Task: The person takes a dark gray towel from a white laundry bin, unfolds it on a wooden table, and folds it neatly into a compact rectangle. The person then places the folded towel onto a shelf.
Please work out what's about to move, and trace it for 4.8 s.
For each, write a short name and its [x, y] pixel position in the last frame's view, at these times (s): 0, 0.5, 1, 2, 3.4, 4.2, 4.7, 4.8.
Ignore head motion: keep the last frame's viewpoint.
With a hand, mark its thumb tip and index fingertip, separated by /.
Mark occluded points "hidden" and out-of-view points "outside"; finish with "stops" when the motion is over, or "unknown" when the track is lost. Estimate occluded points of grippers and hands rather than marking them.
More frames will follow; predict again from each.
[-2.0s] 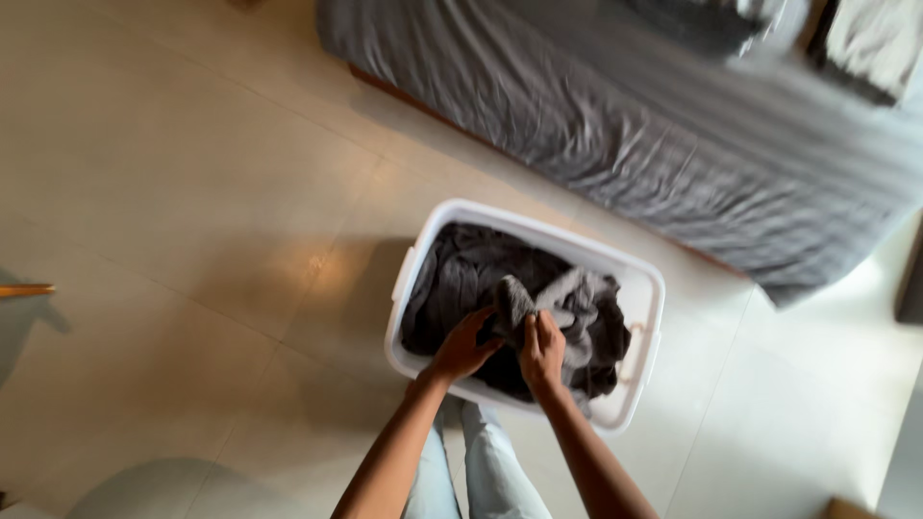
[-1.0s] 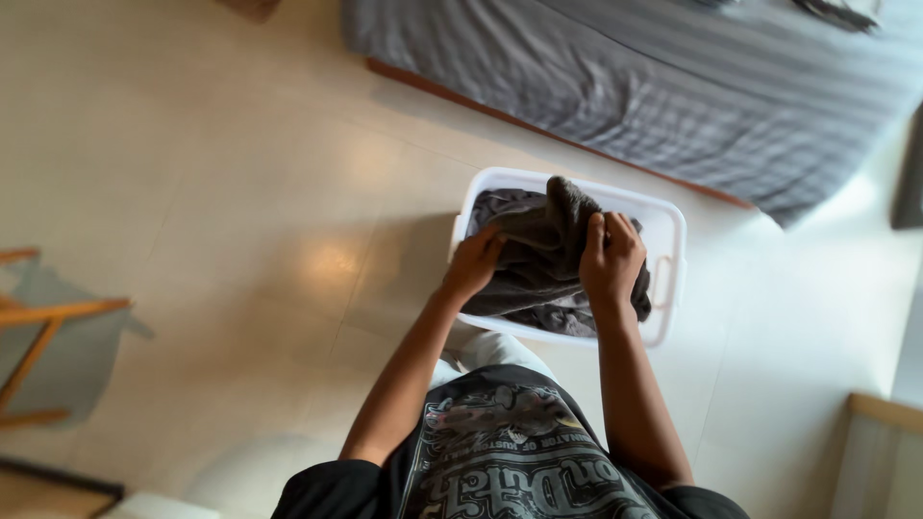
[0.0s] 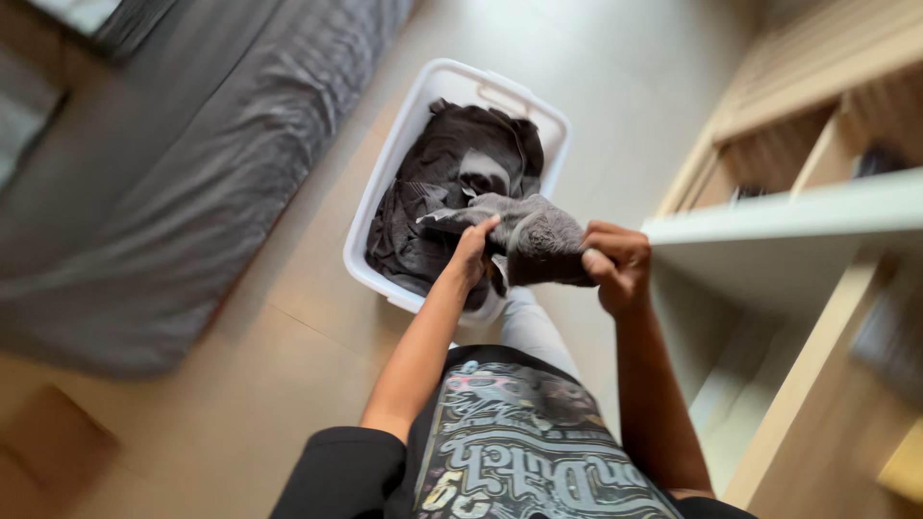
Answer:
dark gray towel: [531, 242] [554, 276] [588, 428] outside outside outside outside outside
left hand: [498, 213]/[510, 217] [614, 398]/[613, 387] [638, 418]/[624, 433] outside outside outside outside outside
right hand: [589, 253]/[589, 261] [648, 339]/[623, 325] outside/[665, 499] outside outside outside outside outside

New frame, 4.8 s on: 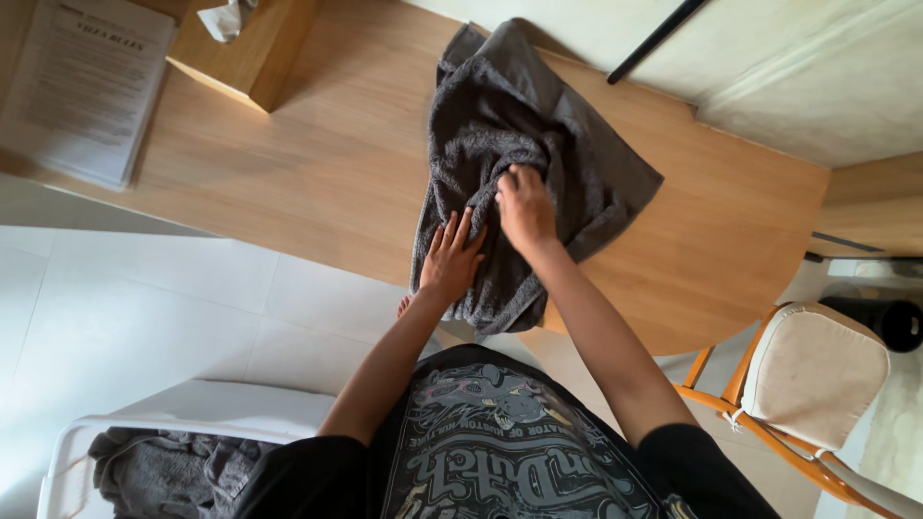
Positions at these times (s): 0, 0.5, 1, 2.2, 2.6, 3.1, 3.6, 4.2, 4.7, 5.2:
dark gray towel: [525, 159] [523, 162] [516, 157] [507, 169] [502, 168] [478, 171] [490, 158] [487, 159] [493, 176] [506, 181]
left hand: [482, 257]/[486, 225] [471, 214]/[478, 184] [492, 283]/[466, 262] [427, 266]/[457, 247] [355, 279]/[364, 270] [401, 205]/[399, 199] [506, 251]/[506, 235] [526, 211]/[514, 204] [523, 198]/[493, 201] [578, 228]/[565, 220]
right hand: [499, 194]/[503, 183] [484, 308]/[481, 298] [514, 211]/[516, 211] [503, 246]/[502, 226] [519, 252]/[531, 248] [516, 248]/[519, 238] [603, 209]/[633, 216] [594, 197]/[592, 183] [550, 251]/[547, 228] [607, 233]/[597, 229]

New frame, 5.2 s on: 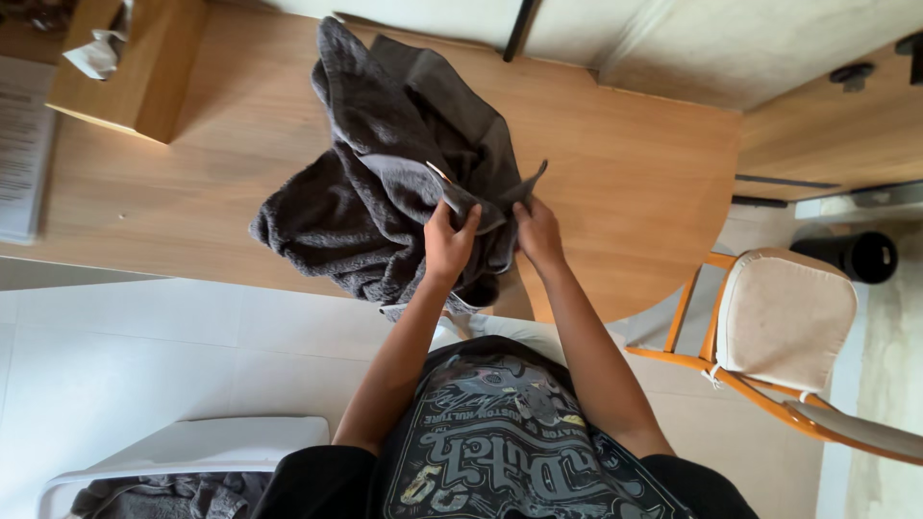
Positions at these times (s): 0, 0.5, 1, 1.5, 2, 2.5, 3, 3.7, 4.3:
dark gray towel: [404, 173] [420, 183] [414, 189] [414, 183] [420, 180] [416, 180] [420, 179] [426, 182] [441, 189]
left hand: [477, 208]/[466, 203] [534, 206]/[515, 196] [511, 210]/[504, 207] [533, 210]/[524, 202] [551, 220]/[550, 214] [553, 223]/[548, 218] [540, 214]/[544, 185] [523, 210]/[523, 193] [505, 201]/[501, 188]
right hand: [519, 209]/[512, 207] [551, 219]/[548, 200] [561, 221]/[554, 216] [549, 207]/[547, 198] [563, 197]/[560, 189] [559, 208]/[546, 195] [553, 216]/[546, 200] [590, 208]/[584, 198] [624, 206]/[616, 197]

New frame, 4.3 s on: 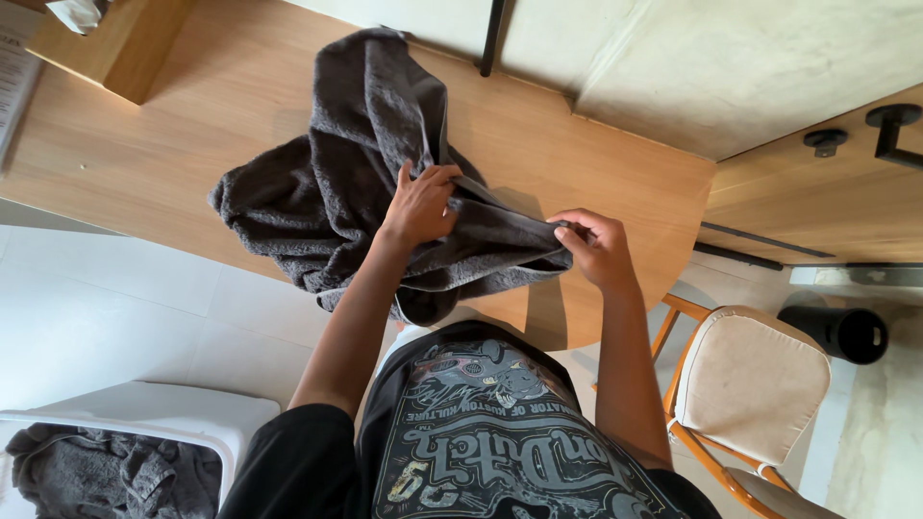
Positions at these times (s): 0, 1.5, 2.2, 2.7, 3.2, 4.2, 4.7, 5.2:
dark gray towel: [378, 187] [449, 239] [440, 231] [446, 239] [429, 246] [463, 304] [523, 405] [473, 436]
left hand: [448, 211]/[448, 197] [446, 223]/[435, 214] [460, 252]/[458, 237] [445, 194]/[444, 190] [434, 208]/[435, 199] [441, 340]/[433, 326] [436, 424]/[427, 417] [440, 432]/[435, 411]
right hand: [557, 233]/[552, 223] [642, 226]/[652, 211] [462, 204]/[474, 191] [470, 204]/[467, 198] [452, 216]/[448, 206] [536, 337]/[532, 333] [588, 423]/[582, 420] [526, 451]/[523, 445]

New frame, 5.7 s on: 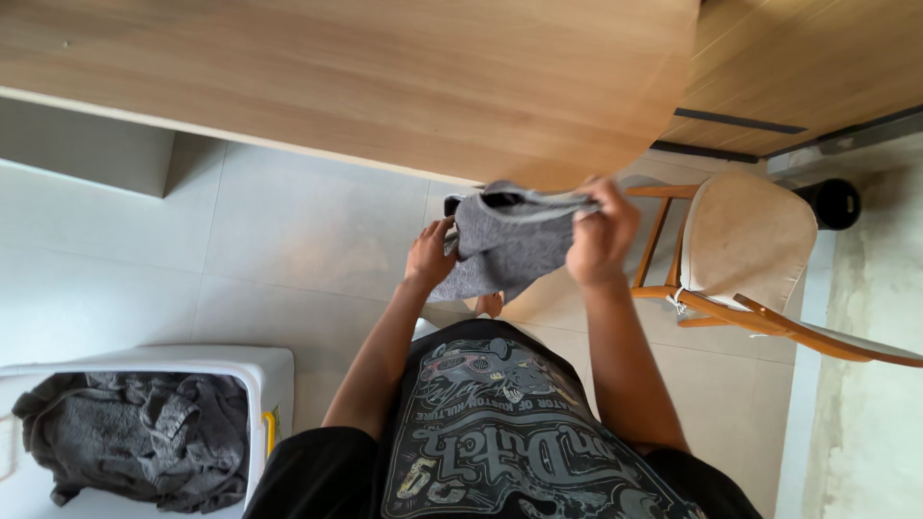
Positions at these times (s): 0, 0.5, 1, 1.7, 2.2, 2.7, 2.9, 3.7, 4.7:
dark gray towel: [512, 242] [551, 252] [559, 247] [547, 230] [519, 189] [501, 121] [495, 103] [481, 106] [481, 106]
left hand: [456, 246]/[453, 217] [469, 261]/[468, 234] [372, 248]/[360, 236] [318, 213]/[305, 203] [316, 156]/[311, 152] [339, 21]/[335, 15] outside [474, 38]/outside [449, 141]/[442, 127]
right hand: [583, 207]/[578, 208] [657, 231]/[648, 215] [728, 214]/[727, 217] [751, 202]/[750, 205] [736, 149]/[736, 151] [689, 63]/[692, 58] [679, 29]/[681, 23] [509, 49]/[529, 17] [511, 176]/[509, 170]

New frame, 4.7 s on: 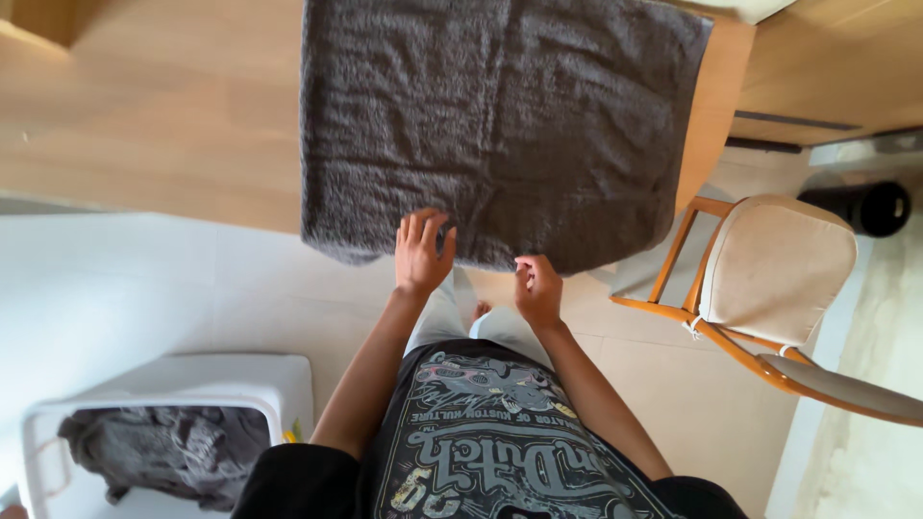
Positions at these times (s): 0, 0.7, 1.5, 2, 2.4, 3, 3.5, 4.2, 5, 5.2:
dark gray towel: [490, 130] [490, 130] [491, 196] [491, 209] [495, 207] [478, 162] [471, 154] [472, 125] [456, 126] [456, 125]
left hand: [453, 229]/[445, 216] [473, 269]/[476, 261] [460, 311]/[466, 299] [346, 331]/[357, 319] [349, 332]/[333, 318] [460, 300]/[450, 294] [455, 290]/[428, 276] [433, 293]/[434, 277] [423, 290]/[417, 284] [421, 287]/[412, 279]
right hand: [522, 265]/[519, 258] [513, 305]/[509, 299] [534, 302]/[506, 293] [601, 303]/[589, 285] [628, 305]/[635, 290] [468, 300]/[479, 297] [459, 301]/[450, 281] [442, 274]/[440, 271] [429, 277]/[423, 274] [427, 288]/[424, 284]

